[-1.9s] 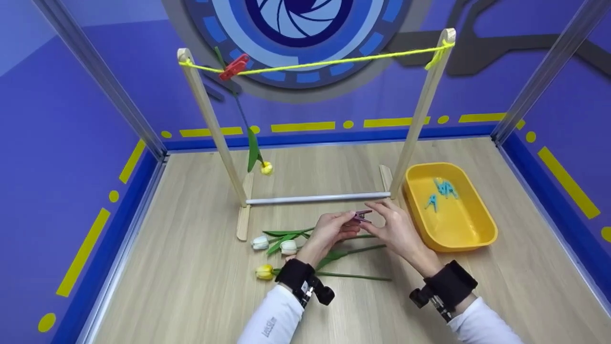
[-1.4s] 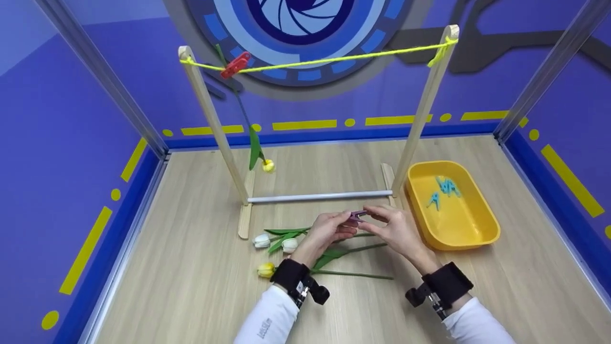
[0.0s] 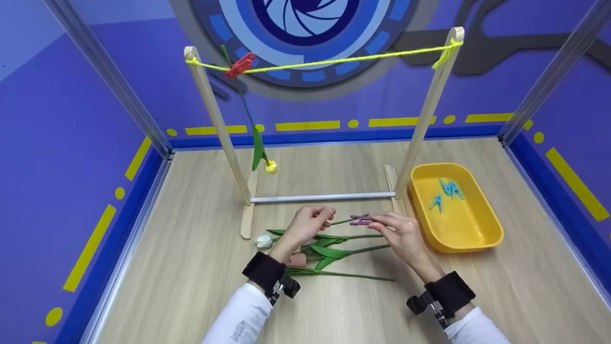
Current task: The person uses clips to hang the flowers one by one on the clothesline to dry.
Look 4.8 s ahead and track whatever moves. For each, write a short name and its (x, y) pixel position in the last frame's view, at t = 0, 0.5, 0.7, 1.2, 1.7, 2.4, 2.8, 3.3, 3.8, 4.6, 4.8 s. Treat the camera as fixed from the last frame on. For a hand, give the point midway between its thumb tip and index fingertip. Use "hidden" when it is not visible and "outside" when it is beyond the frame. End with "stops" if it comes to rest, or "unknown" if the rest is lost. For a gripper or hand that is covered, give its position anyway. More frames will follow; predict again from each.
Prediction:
purple clothespin: (361, 220) (366, 225) (366, 226) (368, 229) stops
pale blue tulip: (311, 228) (311, 228) (311, 228) (313, 227) (313, 228) (310, 225) (306, 217) (307, 207) (301, 199) (289, 177) (284, 166)
left hand: (337, 216) (333, 222) (330, 226) (320, 229) (319, 230) (315, 226) (315, 218) (316, 206) (311, 203) (297, 183) (293, 173)
right hand: (372, 225) (377, 230) (376, 232) (376, 234) stops

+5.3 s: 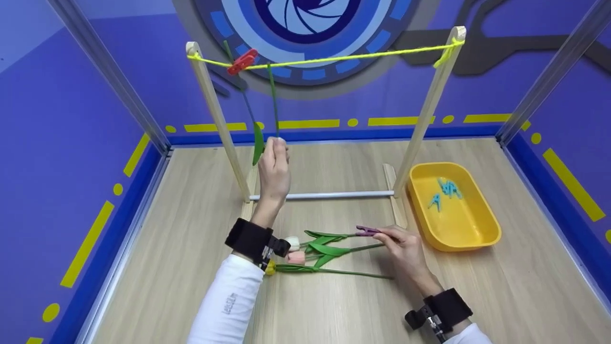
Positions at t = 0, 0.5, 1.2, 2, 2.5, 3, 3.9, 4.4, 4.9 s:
purple clothespin: (368, 231) (368, 231) (368, 231) (364, 197) (349, 167) (333, 128) (305, 72) (291, 54) (283, 61)
pale blue tulip: (279, 140) (278, 131) (279, 125) stops
left hand: (288, 151) (290, 140) (291, 133) stops
right hand: (378, 237) (378, 237) (378, 235) (376, 202) (363, 169) (348, 130) (318, 74) (304, 55) (295, 59)

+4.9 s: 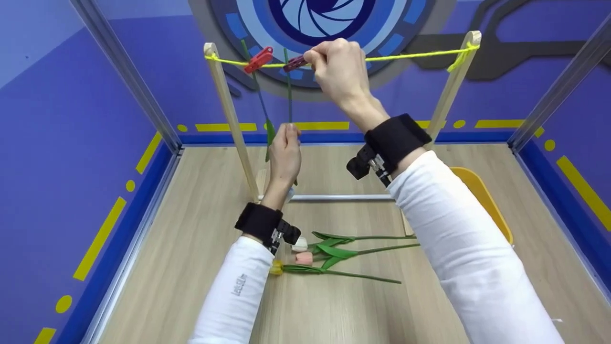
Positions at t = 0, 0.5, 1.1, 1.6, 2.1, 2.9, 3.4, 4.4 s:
pale blue tulip: (290, 126) (291, 127) (291, 128) (292, 125) (295, 125) (302, 120) stops
left hand: (300, 134) (301, 136) (301, 136) (302, 135) (304, 132) (301, 146) (312, 163) (330, 184)
right hand: (310, 60) (304, 68) (305, 79) (304, 69) (338, 93) (371, 151) (404, 167) (454, 188)

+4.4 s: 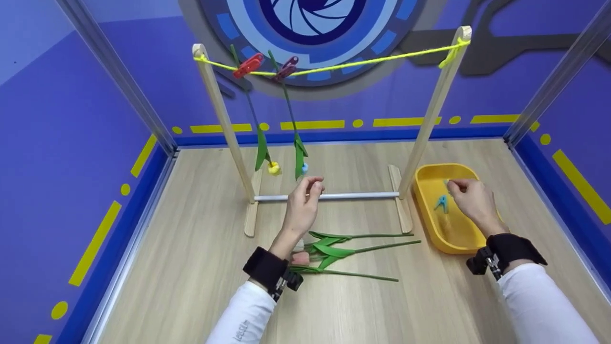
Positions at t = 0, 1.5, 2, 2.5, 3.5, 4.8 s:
light blue clothespin: (442, 203) (441, 200) (439, 203) (438, 202) (384, 204) (362, 219)
left hand: (325, 184) (344, 205) (344, 206) (348, 209) (345, 211) (358, 222)
right hand: (451, 185) (439, 210) (441, 212) (440, 206) (387, 210) (362, 220)

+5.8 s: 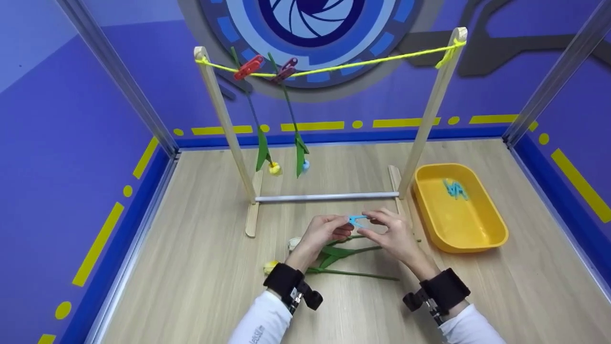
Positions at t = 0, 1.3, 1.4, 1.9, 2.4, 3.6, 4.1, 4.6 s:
light blue clothespin: (357, 220) (374, 218) (379, 216) (393, 215) (398, 217) (398, 217) (398, 215) (391, 219)
white tulip: (350, 238) (350, 238) (350, 238) (350, 238) (348, 237) (343, 225) (333, 214) (334, 201)
left hand: (354, 224) (344, 229) (348, 231) (350, 237) (351, 238) (343, 231) (338, 220) (340, 207)
right hand: (364, 226) (385, 227) (389, 226) (402, 225) (409, 226) (408, 226) (409, 225) (403, 229)

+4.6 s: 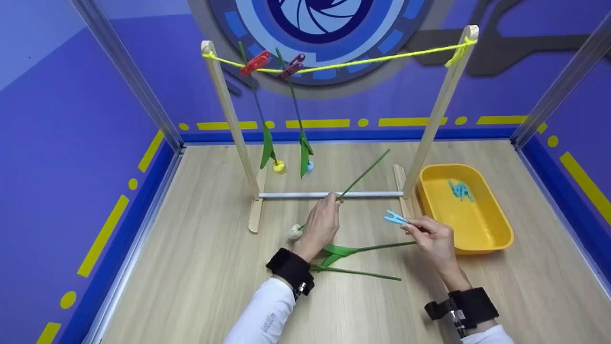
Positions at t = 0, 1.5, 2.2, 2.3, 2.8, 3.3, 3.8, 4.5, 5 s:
light blue clothespin: (395, 219) (386, 225) (387, 221) (386, 220) (386, 201) (381, 178) (381, 141) (359, 95) (348, 67)
white tulip: (338, 199) (322, 146) (322, 136) stops
left hand: (344, 205) (330, 152) (331, 142) stops
right hand: (407, 229) (397, 232) (397, 230) (397, 229) (398, 210) (394, 185) (394, 144) (374, 93) (364, 67)

